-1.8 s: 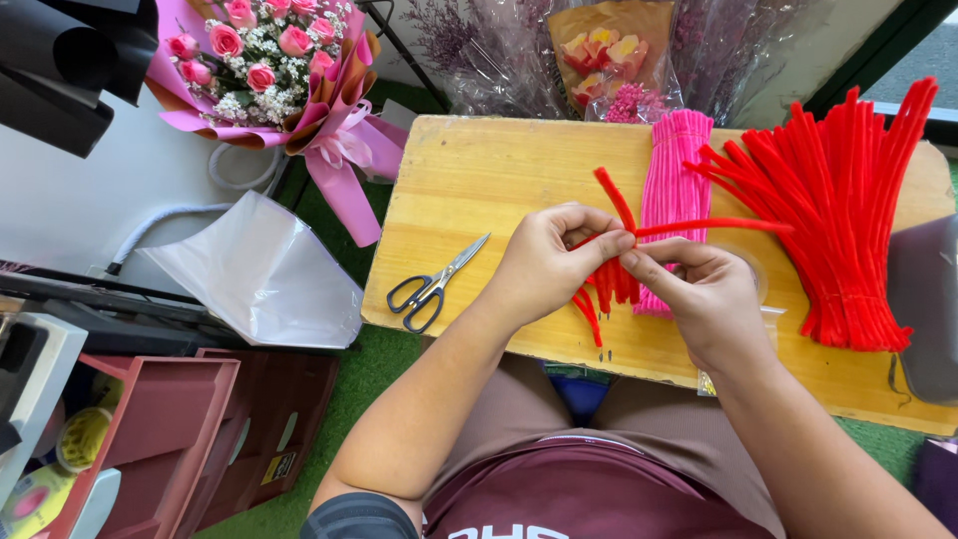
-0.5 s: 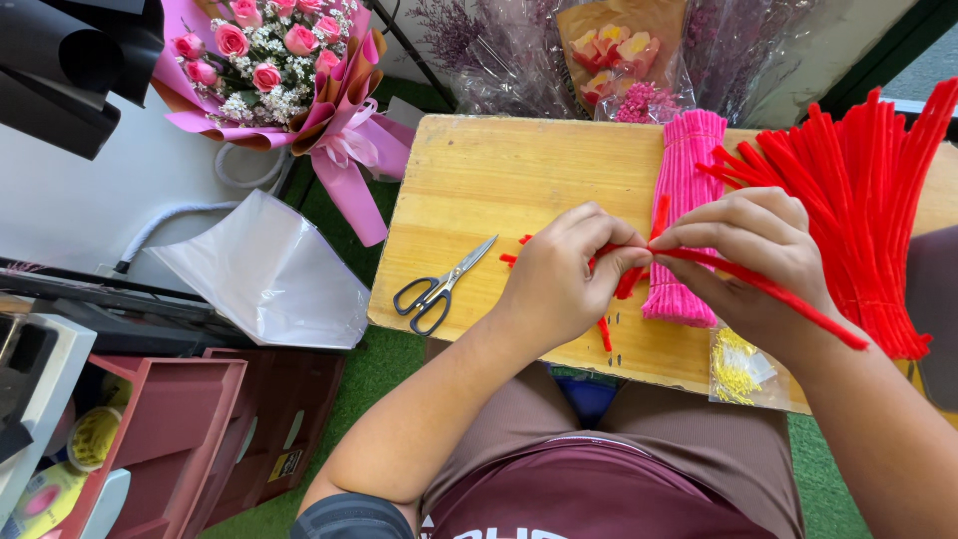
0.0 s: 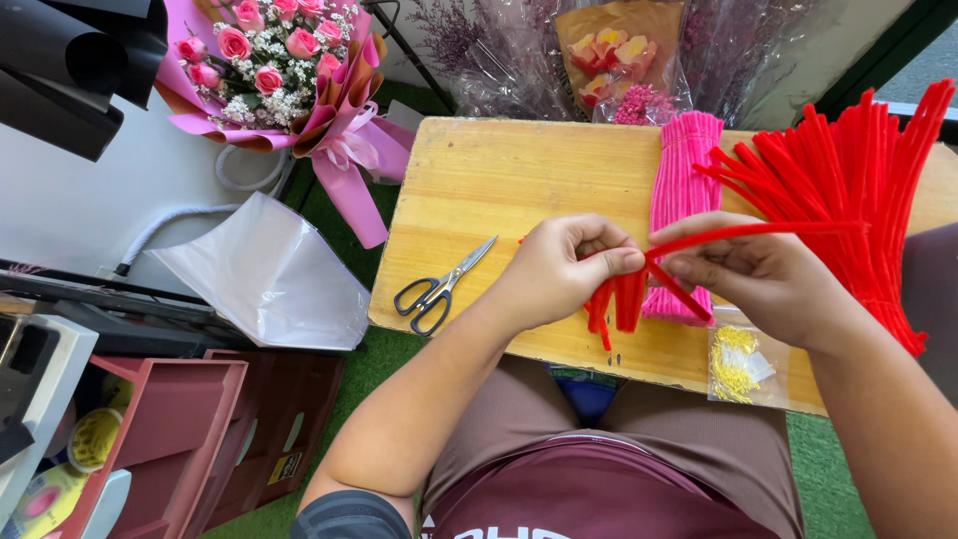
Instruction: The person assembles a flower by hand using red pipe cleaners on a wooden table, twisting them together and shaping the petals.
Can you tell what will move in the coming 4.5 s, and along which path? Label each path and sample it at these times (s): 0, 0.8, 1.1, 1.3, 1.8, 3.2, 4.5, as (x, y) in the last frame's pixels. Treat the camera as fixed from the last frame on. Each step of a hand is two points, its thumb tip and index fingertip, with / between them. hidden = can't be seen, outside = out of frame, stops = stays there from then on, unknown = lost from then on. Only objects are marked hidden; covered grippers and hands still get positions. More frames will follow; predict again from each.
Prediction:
red pipe cleaner petal: (641, 269) (649, 288) (656, 274) (665, 267) (647, 280) (640, 262) (637, 277)
left hand: (639, 258)/(636, 262) (648, 277)/(650, 271) (651, 268)/(647, 275) (651, 272)/(644, 273) (648, 270)/(646, 271) (626, 254)/(625, 250) (623, 261)/(636, 256)
right hand: (676, 270)/(651, 247) (664, 290)/(661, 275) (670, 282)/(667, 266) (669, 275)/(674, 283) (657, 273)/(667, 256) (651, 255)/(647, 248) (624, 267)/(629, 264)

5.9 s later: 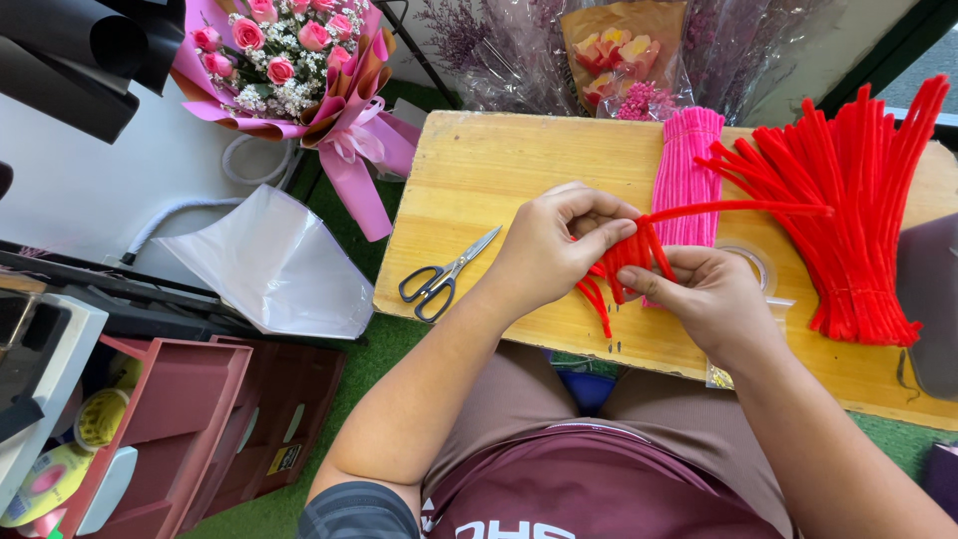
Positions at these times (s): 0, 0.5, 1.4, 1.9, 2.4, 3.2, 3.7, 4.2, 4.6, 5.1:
red pipe cleaner petal: (635, 246) (642, 240) (645, 233) (649, 231) (629, 239) (633, 242) (631, 242) (644, 246) stops
left hand: (632, 228)/(636, 215) (632, 223)/(637, 211) (638, 216)/(641, 201) (632, 212)/(637, 200) (626, 218)/(628, 209) (628, 196)/(642, 198) (618, 227)/(623, 220) (619, 226)/(616, 224) (621, 227)/(626, 218) (616, 226)/(620, 224)
right hand: (622, 274)/(628, 263) (628, 270)/(638, 257) (627, 273)/(634, 254) (632, 277)/(635, 263) (636, 259)/(656, 225) (631, 238)/(639, 240) (627, 232)/(629, 225) (621, 253)/(618, 246) (644, 228)/(634, 221) (635, 251)/(635, 247)

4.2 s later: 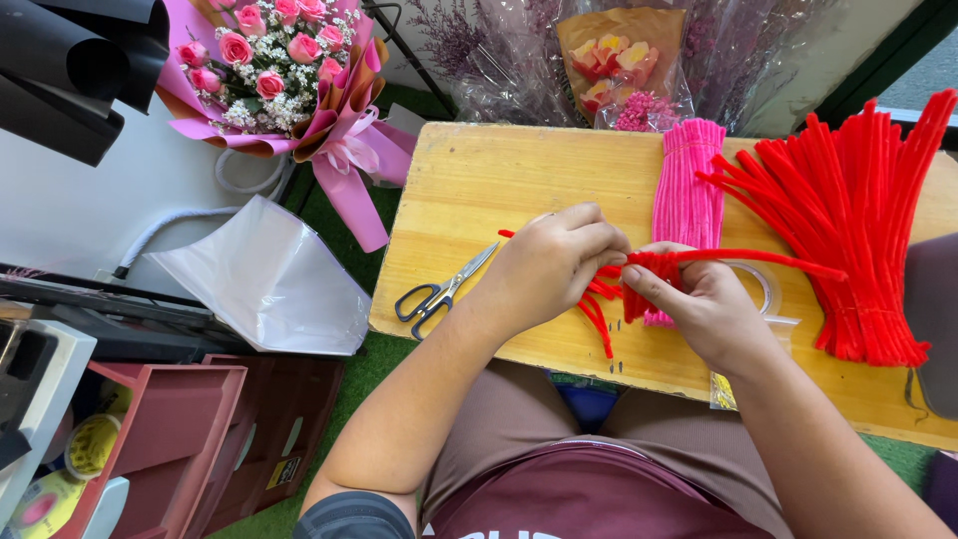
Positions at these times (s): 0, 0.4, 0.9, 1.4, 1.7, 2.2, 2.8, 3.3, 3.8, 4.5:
red pipe cleaner petal: (647, 273) (647, 268) (651, 271) (651, 276) (652, 278) (678, 260) (675, 254) (645, 301) (651, 274) (648, 289)
left hand: (621, 253)/(618, 251) (623, 254)/(628, 245) (618, 253)/(623, 251) (624, 260)/(622, 254) (624, 258)/(616, 260) (565, 237)/(555, 246) (651, 278)/(642, 250) (670, 289)/(645, 228) (674, 304)/(655, 240) (622, 273)/(628, 267)
right hand: (623, 279)/(620, 270) (647, 253)/(636, 244) (638, 276)/(637, 270) (639, 266)/(645, 263) (642, 256)/(652, 264) (689, 239)/(702, 244) (638, 241)/(655, 231) (643, 311)/(662, 216) (663, 275)/(669, 226) (673, 242)/(636, 265)

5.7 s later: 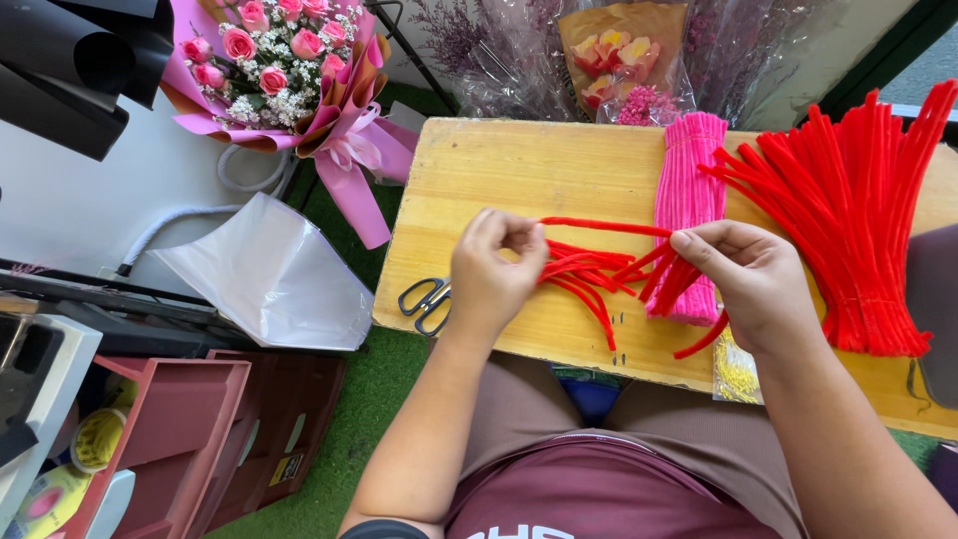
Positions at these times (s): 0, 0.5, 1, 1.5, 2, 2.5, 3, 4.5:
red pipe cleaner petal: (677, 260) (635, 279) (630, 263) (631, 267) (637, 286) (634, 288) (630, 288) (748, 260)
pile of short red pipe cleaner pieces: (584, 268) (584, 268) (584, 268) (584, 268) (584, 268) (584, 268) (584, 268) (584, 245)
left hand: (536, 232)/(534, 235) (609, 257)/(609, 236) (619, 263)/(605, 247) (618, 271)/(614, 251) (617, 278)/(633, 267) (615, 283)/(625, 279) (622, 272)/(625, 267) (614, 304)/(612, 244)
right hand: (679, 241)/(678, 236) (626, 266)/(630, 257) (669, 232)/(644, 237) (641, 270)/(647, 256) (648, 282)/(637, 272) (640, 280)/(634, 278) (631, 277)/(631, 271) (770, 272)/(772, 277)

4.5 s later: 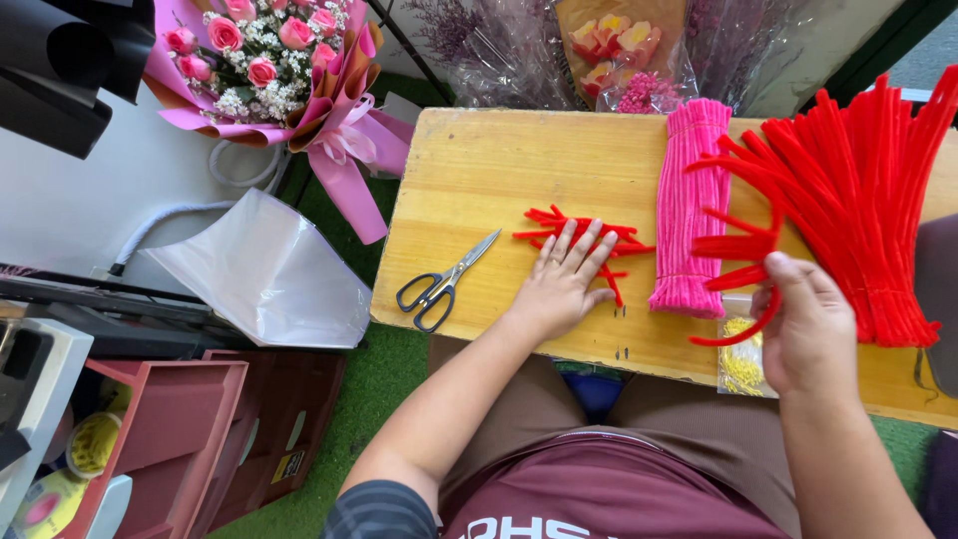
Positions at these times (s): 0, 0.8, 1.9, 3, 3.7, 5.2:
red pipe cleaner petal: (751, 249) (586, 277) (576, 267) (565, 289) (561, 289) (553, 280)
pile of short red pipe cleaner pieces: (584, 237) (580, 194) stops
left hand: (615, 295)/(612, 235) (577, 304)/(575, 278) (559, 286)/(556, 275) (595, 249)/(602, 249) (561, 261)/(562, 252) (551, 280)/(553, 261)
right hand: (775, 261)/(777, 265) (590, 294)/(604, 287) (591, 336)/(579, 280) (585, 337)/(565, 278) (589, 338)/(565, 280) (577, 330)/(562, 268)

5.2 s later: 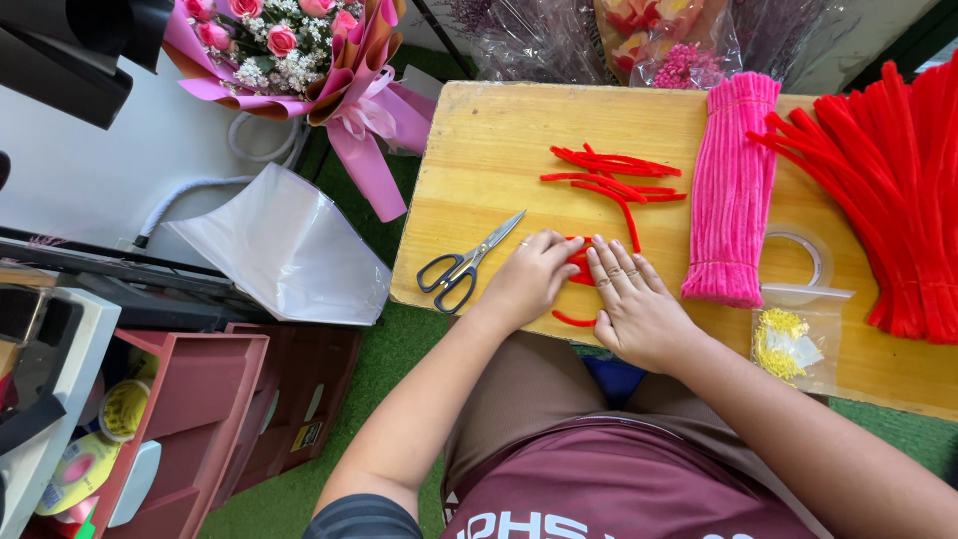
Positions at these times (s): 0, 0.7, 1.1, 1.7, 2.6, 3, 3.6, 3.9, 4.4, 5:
left hand: (579, 266)/(581, 247) (574, 304)/(567, 296) (564, 281)/(555, 273) (576, 262)/(574, 253) (574, 283)/(571, 264) (574, 276)/(571, 271) (575, 275)/(572, 273) (572, 277)/(570, 272) (583, 278)/(581, 262) (574, 266)/(575, 260)
right hand: (603, 319)/(591, 253) (607, 320)/(588, 256) (607, 321)/(587, 256) (606, 320)/(586, 256) (607, 321)/(584, 256) (611, 321)/(584, 256) (625, 299)/(604, 240) (612, 294)/(585, 250) (606, 291)/(583, 253) (600, 295)/(580, 253)

